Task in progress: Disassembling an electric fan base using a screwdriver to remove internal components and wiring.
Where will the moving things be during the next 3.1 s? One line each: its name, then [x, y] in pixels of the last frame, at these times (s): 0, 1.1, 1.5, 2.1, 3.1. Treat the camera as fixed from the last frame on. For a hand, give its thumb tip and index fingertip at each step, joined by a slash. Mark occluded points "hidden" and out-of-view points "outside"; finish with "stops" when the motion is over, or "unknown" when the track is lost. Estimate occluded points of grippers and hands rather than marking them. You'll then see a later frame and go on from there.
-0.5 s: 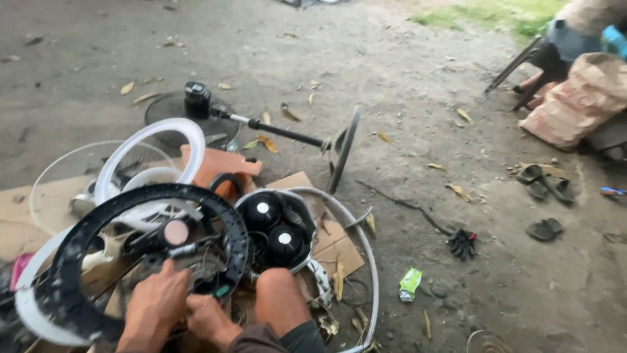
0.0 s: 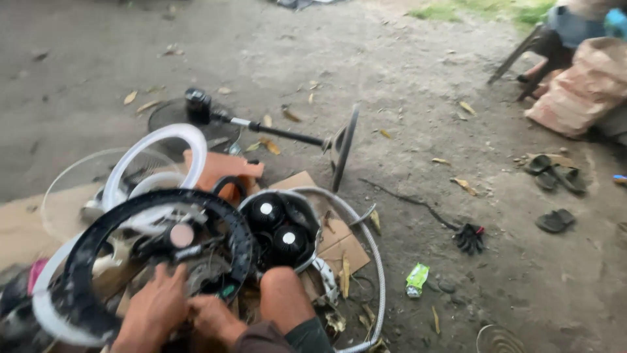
left hand: [181, 297]/[183, 278] [186, 293]/[172, 282] [175, 292]/[159, 289] [176, 294]/[163, 285] [173, 301]/[169, 288]
right hand: [194, 317]/[185, 314] [195, 318]/[192, 316] [188, 315]/[182, 316] [191, 304]/[180, 304] [213, 291]/[218, 295]

